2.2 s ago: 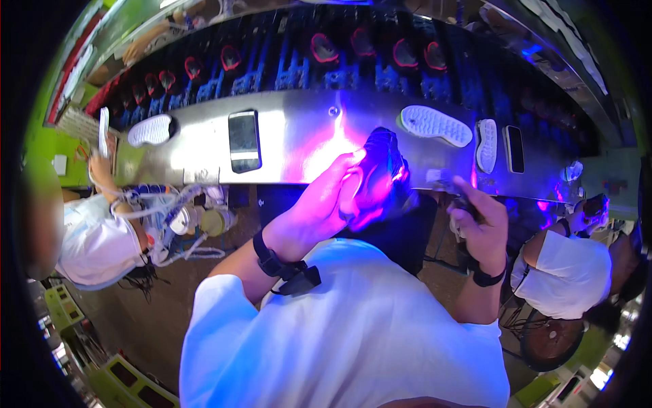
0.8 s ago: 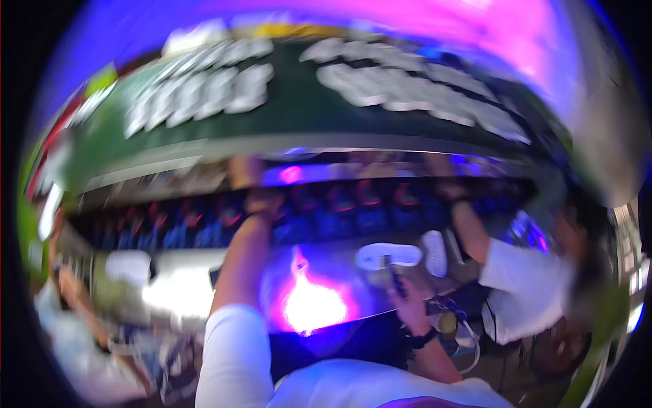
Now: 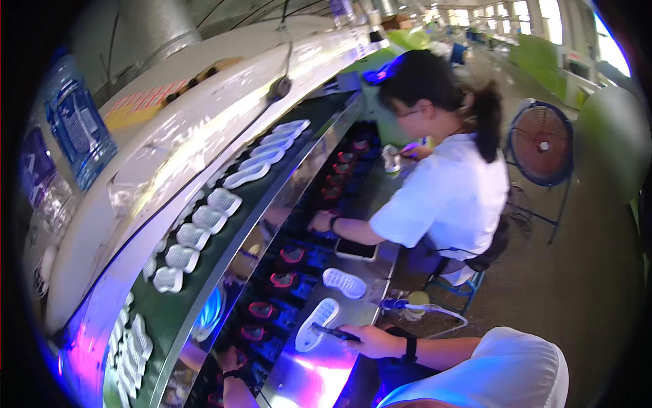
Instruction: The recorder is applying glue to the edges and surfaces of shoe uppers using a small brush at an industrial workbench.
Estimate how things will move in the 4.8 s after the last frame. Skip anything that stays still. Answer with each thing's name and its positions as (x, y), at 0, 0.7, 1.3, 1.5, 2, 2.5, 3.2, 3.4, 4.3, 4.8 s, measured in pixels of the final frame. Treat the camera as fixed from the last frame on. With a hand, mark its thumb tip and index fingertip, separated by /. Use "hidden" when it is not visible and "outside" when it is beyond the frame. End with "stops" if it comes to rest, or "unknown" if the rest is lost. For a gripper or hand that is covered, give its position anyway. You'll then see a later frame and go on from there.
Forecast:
small glue brush: (336, 333) (322, 364) (322, 351) (339, 343) (340, 353) (324, 361) (342, 352) (355, 355) (369, 359) (346, 346)
black shoe upper with red trim: (234, 357) (313, 387) (326, 390) (317, 391) (319, 403) (320, 407) (320, 391) (314, 388) (323, 391) (318, 383)
left hand: (233, 342)/(237, 345) (300, 396)/(314, 373) (318, 397)/(322, 374) (311, 394)/(308, 377) (325, 400)/(313, 395) outside/(326, 404) (329, 396)/(327, 387) (322, 393)/(320, 381) (324, 398)/(308, 380) (336, 395)/(315, 375)
right hand: (344, 345)/(338, 332) (328, 375)/(315, 358) (332, 366)/(320, 349) (344, 356)/(333, 343) (352, 356)/(335, 348) (336, 363)/(320, 356) (351, 356)/(337, 349) (363, 359)/(350, 354) (376, 366)/(365, 361) (356, 350)/(341, 344)

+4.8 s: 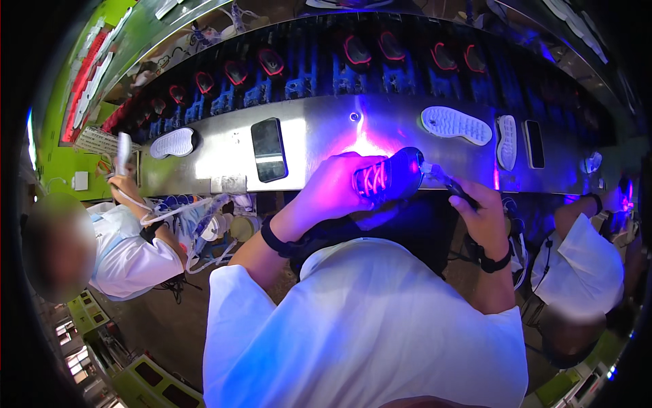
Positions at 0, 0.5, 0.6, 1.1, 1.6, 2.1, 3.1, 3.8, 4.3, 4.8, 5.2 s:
small glue brush: (451, 185) (444, 170) (440, 174) (438, 182) (458, 200) (459, 197) (449, 183) (449, 175) (468, 161) (461, 161) (470, 175)
black shoe upper with red trim: (387, 177) (399, 175) (394, 179) (408, 189) (424, 166) (399, 158) (389, 176) (316, 65) (279, 59) stops
black shoe upper with red trim: (391, 45) (391, 45) (391, 45) (391, 45) (391, 45) (391, 45) (391, 45) (391, 45) (391, 45) (391, 45) (440, 55)
left hand: (374, 204)/(387, 161) (388, 211)/(400, 174) (388, 208)/(397, 178) (390, 188)/(394, 185) (413, 164)/(410, 157) (395, 152)/(394, 153) (371, 166)/(406, 205) (324, 69)/(307, 64) (311, 29)/(302, 25) (316, 30)/(307, 18) (348, 46)/(337, 45)
right hand: (450, 201)/(451, 177) (446, 184)/(440, 166) (442, 189)/(437, 171) (435, 199)/(434, 180) (456, 212)/(453, 194) (461, 210)/(460, 190) (451, 195)/(448, 174) (449, 196)/(449, 175) (463, 184)/(468, 166) (457, 180)/(462, 162) (467, 190)/(471, 176)

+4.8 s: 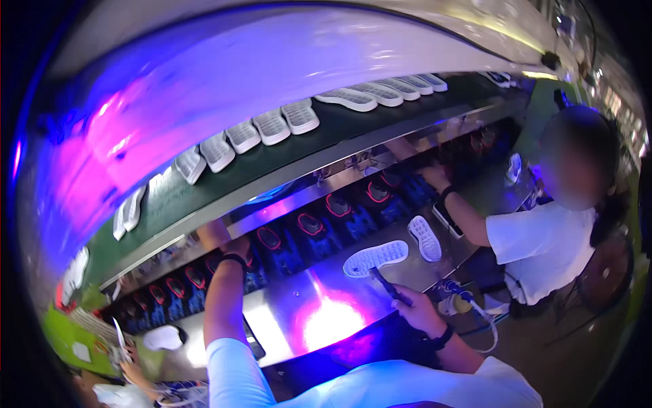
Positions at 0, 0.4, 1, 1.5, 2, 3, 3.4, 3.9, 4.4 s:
small glue brush: (389, 287) (402, 294) (373, 301) (389, 330) (400, 320) (394, 327) (391, 318) (384, 300) (380, 307)
black shoe upper with red trim: (268, 237) (275, 240) (336, 348) (333, 351) (345, 330) (324, 341) (330, 336) (345, 328) (333, 337)
left hand: (241, 224)/(230, 215) (269, 230)/(262, 231) (334, 343)/(335, 331) (332, 348)/(343, 343) (338, 332)/(348, 321) (325, 340)/(327, 317) (329, 338)/(323, 315) (360, 351)/(357, 322) (349, 347)/(349, 328)
right hand: (394, 304)/(391, 286) (405, 307)/(404, 293) (381, 311)/(374, 294) (396, 338)/(386, 324) (407, 329)/(398, 317) (396, 337)/(389, 326) (395, 327)/(390, 312) (386, 311)/(379, 299) (382, 319)/(378, 308)

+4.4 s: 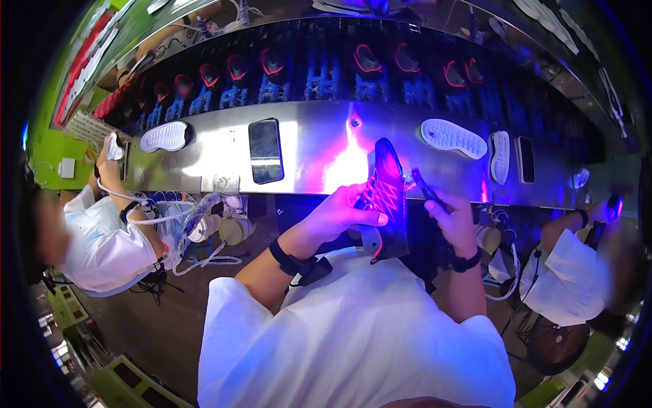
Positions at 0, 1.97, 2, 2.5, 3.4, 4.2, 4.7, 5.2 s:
small glue brush: (428, 192) (431, 186) (431, 186) (437, 177) (461, 169) (446, 185) (444, 203) (451, 209)
black shoe upper with red trim: (386, 200) (371, 189) (371, 189) (397, 187) (417, 191) (365, 166) (383, 175) (388, 165)
left hand: (383, 221)/(390, 197) (357, 182)/(383, 196) (357, 182)/(385, 202) (382, 172)/(401, 169) (395, 201)/(423, 214) (351, 178)/(367, 166) (360, 179)/(383, 167) (379, 184)/(381, 146)
right hand: (423, 206)/(423, 191) (435, 201)/(434, 179) (433, 200)/(432, 178) (436, 193)/(439, 174) (461, 186)/(468, 164) (443, 204)/(441, 187) (446, 219)/(447, 195) (448, 223)/(448, 204)

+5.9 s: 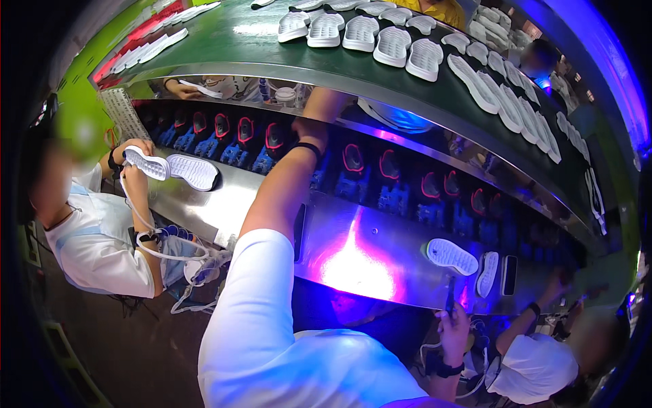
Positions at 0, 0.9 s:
left hand: (322, 131)/(316, 134) (385, 148)/(375, 138)

